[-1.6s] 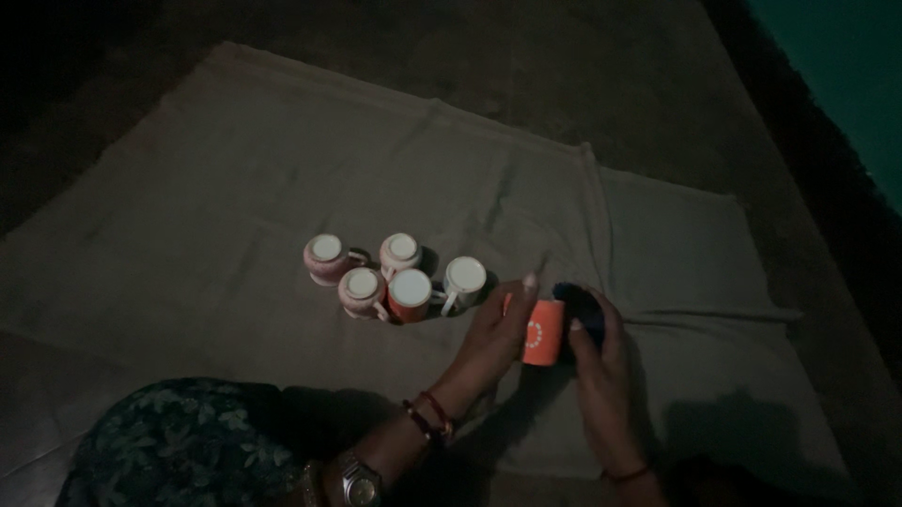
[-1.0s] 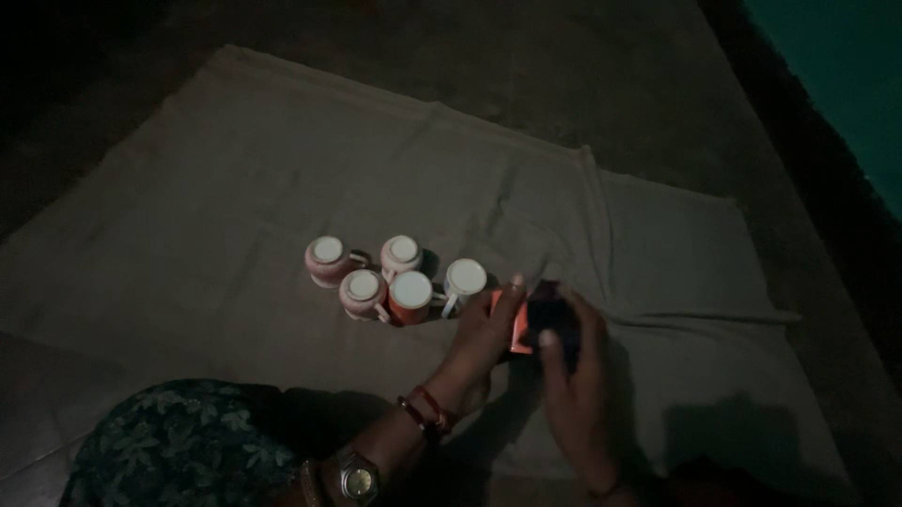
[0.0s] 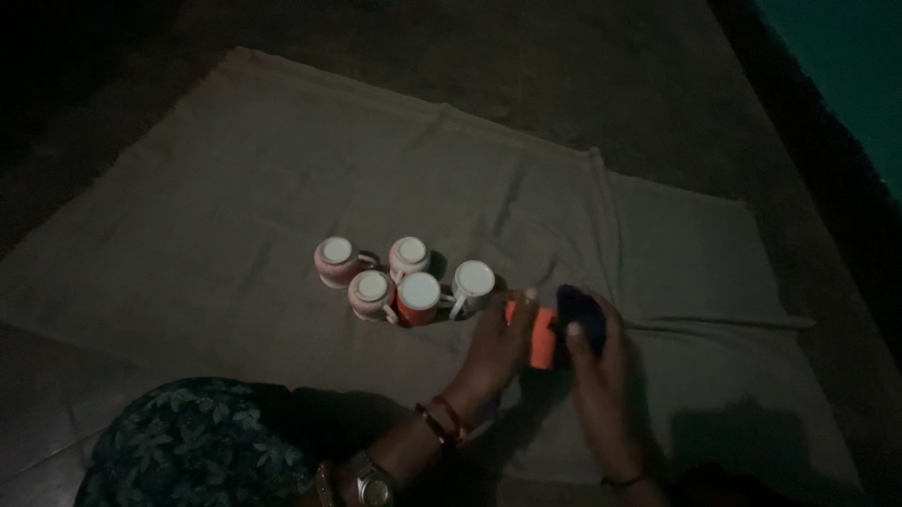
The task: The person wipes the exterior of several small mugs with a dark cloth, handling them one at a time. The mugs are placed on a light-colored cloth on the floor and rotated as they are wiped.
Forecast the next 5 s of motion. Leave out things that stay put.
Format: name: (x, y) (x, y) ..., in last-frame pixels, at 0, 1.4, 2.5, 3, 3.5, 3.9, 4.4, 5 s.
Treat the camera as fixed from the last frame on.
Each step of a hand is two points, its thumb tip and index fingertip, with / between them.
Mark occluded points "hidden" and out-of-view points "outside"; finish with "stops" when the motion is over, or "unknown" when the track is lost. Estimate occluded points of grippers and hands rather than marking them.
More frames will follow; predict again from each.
orange and white mug: (530, 334) (533, 335) (525, 319) (533, 310) (546, 328) (523, 323) (550, 319) (547, 317)
dark wiping cloth: (579, 323) (579, 332) (567, 332) (569, 334) (591, 333) (549, 338) (597, 328) (589, 336)
left hand: (533, 295)/(529, 301) (518, 284)/(546, 315) (499, 285)/(507, 307) (541, 296)/(547, 289) (535, 310)/(536, 287) (535, 301)/(545, 310) (533, 286)/(537, 303) (541, 294)/(537, 290)
right hand: (572, 320)/(586, 294) (575, 328)/(589, 303) (561, 344)/(586, 319) (564, 335)/(574, 295) (600, 333)/(598, 320) (553, 343)/(562, 304) (602, 333)/(614, 311) (599, 323)/(580, 303)

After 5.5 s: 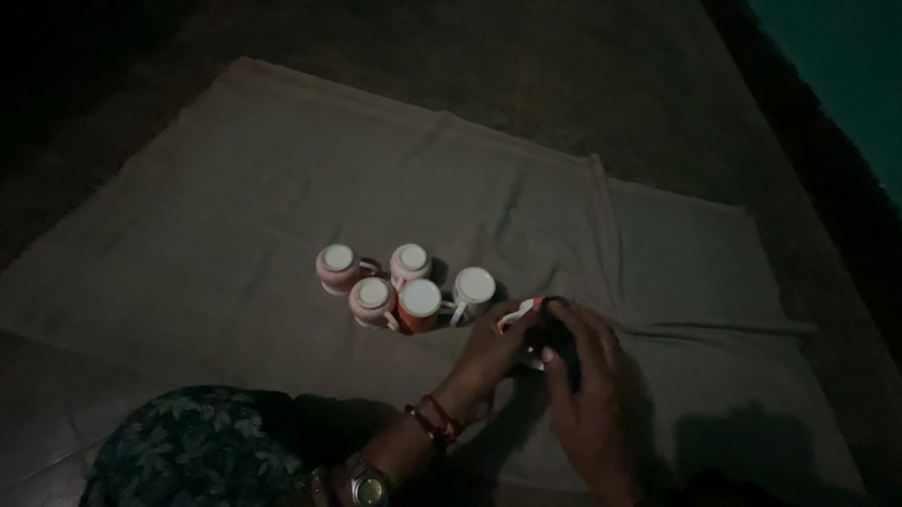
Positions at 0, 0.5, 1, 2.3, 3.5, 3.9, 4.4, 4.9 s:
orange and white mug: (530, 330) (554, 333) (526, 327) (533, 316) (542, 320) (543, 331) (525, 339) (536, 324)
dark wiping cloth: (552, 339) (595, 341) (554, 333) (572, 348) (572, 352) (570, 363) (551, 364) (560, 360)
left hand: (535, 304)/(537, 307) (550, 307)/(533, 307) (530, 318)/(517, 313) (525, 285)/(537, 292) (545, 297)/(549, 306) (540, 290)/(538, 278) (532, 291)/(532, 307) (534, 295)/(530, 284)
right hand: (549, 349)/(559, 306) (605, 325)/(584, 310) (554, 347)/(562, 302) (547, 352)/(565, 318) (554, 356)/(566, 330) (582, 344)/(561, 332) (538, 377)/(548, 342) (574, 354)/(561, 329)

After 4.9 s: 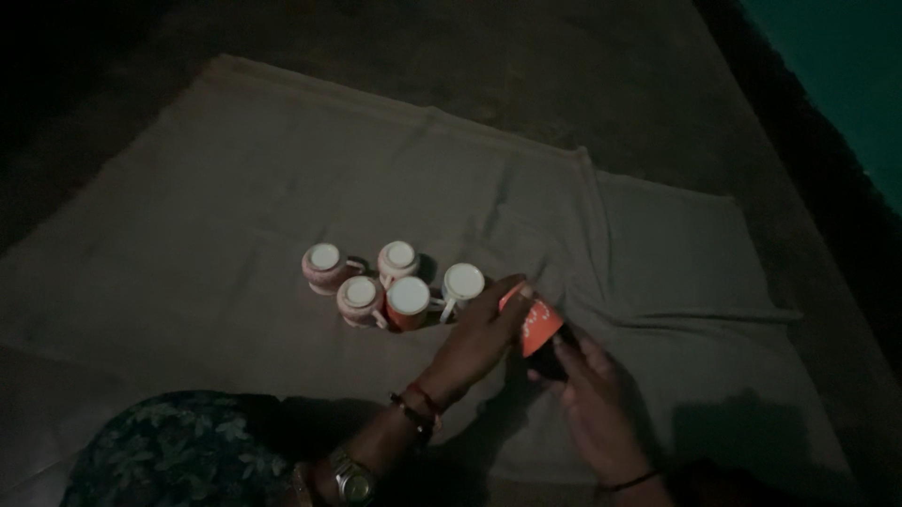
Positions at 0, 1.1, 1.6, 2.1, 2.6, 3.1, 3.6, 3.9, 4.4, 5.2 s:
orange and white mug: (528, 320) (529, 313) (548, 329) (525, 311) (536, 328) (534, 320) (518, 306) (527, 313) stops
dark wiping cloth: (552, 355) (554, 345) (603, 328) (535, 344) (586, 323) (587, 330) (538, 337) (569, 336) (569, 331) (577, 336)
left hand: (526, 290)/(523, 280) (530, 294)/(516, 315) (531, 301)/(538, 315) (500, 292)/(525, 309) (520, 296)/(542, 309) (523, 290)/(538, 287) (496, 278)/(527, 293) (508, 284)/(533, 304) (522, 289)/(538, 300) (507, 284)/(509, 291)
right hand: (566, 349)/(554, 325) (537, 356)/(549, 331) (617, 317)/(633, 302) (523, 367)/(529, 313) (576, 327)/(595, 299) (574, 325)/(596, 297) (528, 353)/(544, 309) (556, 328)/(573, 294) (552, 338)/(573, 299) (561, 340)/(585, 310)

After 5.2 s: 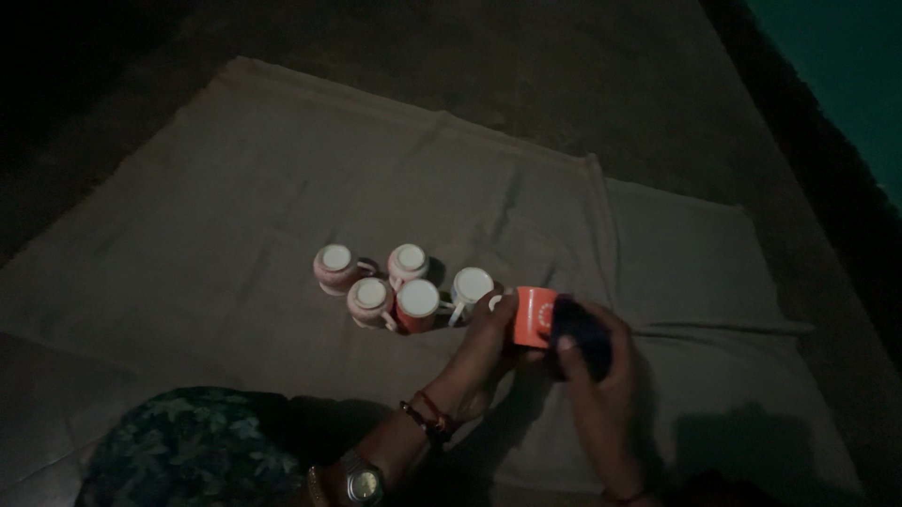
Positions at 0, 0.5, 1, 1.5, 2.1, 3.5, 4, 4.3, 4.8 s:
orange and white mug: (533, 317) (527, 321) (520, 320) (535, 328) (525, 330) (517, 322) (553, 333) (516, 311) (529, 334)
dark wiping cloth: (581, 338) (576, 335) (538, 349) (576, 348) (575, 339) (528, 354) (605, 325) (539, 348) (577, 337)
left hand: (510, 285)/(512, 293) (516, 280)/(538, 304) (515, 287)/(534, 306) (535, 298)/(539, 303) (536, 298)/(533, 316) (506, 292)/(536, 306) (561, 302)/(550, 290) (507, 277)/(525, 287) (524, 298)/(538, 310)
right hand: (564, 342)/(589, 312) (568, 334)/(585, 309) (533, 370)/(540, 324) (576, 330)/(568, 313) (566, 336)/(577, 315) (520, 370)/(526, 329) (591, 320)/(607, 300) (525, 360)/(540, 322) (562, 330)/(577, 301)

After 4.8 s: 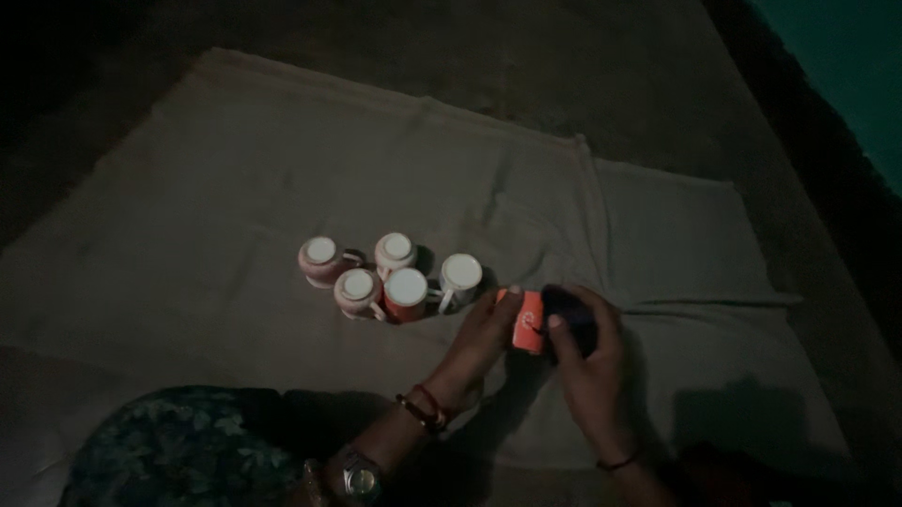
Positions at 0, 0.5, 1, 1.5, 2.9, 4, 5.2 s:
orange and white mug: (521, 320) (509, 311) (504, 310) (540, 326) (524, 318) (520, 318) (501, 309)
dark wiping cloth: (569, 321) (555, 324) (526, 337) (592, 316) (568, 323) (568, 322) (525, 336)
left hand: (516, 284)/(531, 296) (510, 287)/(505, 290) (498, 280)/(502, 283) (562, 318)/(534, 284) (538, 298)/(528, 295) (524, 294)/(519, 290) (508, 283)/(512, 291)
right hand: (554, 314)/(569, 286) (541, 323)/(552, 292) (514, 342)/(523, 307) (582, 309)/(594, 289) (556, 323)/(569, 292) (551, 323)/(564, 294) (520, 347)/(522, 312)

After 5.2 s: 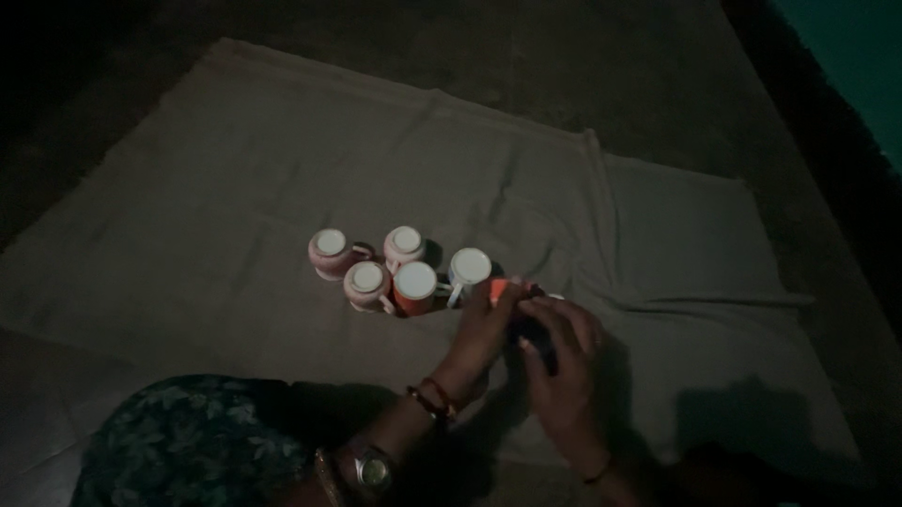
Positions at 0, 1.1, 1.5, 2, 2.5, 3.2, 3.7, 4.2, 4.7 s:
orange and white mug: (509, 303) (521, 305) (540, 316) (534, 315) (524, 307) (538, 315) (546, 313) (534, 306) (546, 316)
dark wiping cloth: (533, 331) (550, 331) (587, 318) (581, 322) (543, 331) (583, 323) (593, 322) (563, 329) (588, 326)
left hand: (516, 277)/(520, 285) (507, 276)/(530, 285) (544, 283)/(562, 298) (523, 280)/(544, 300) (500, 270)/(536, 299) (515, 286)/(531, 297) (546, 304)/(535, 291) (533, 281)/(516, 280) (550, 289)/(519, 270)
right hand: (527, 341)/(530, 307) (538, 328)/(550, 297) (584, 307)/(595, 286) (573, 317)/(585, 293) (539, 337)/(548, 301) (576, 318)/(582, 298) (594, 320)/(601, 304) (551, 329)/(558, 287) (598, 309)/(583, 288)

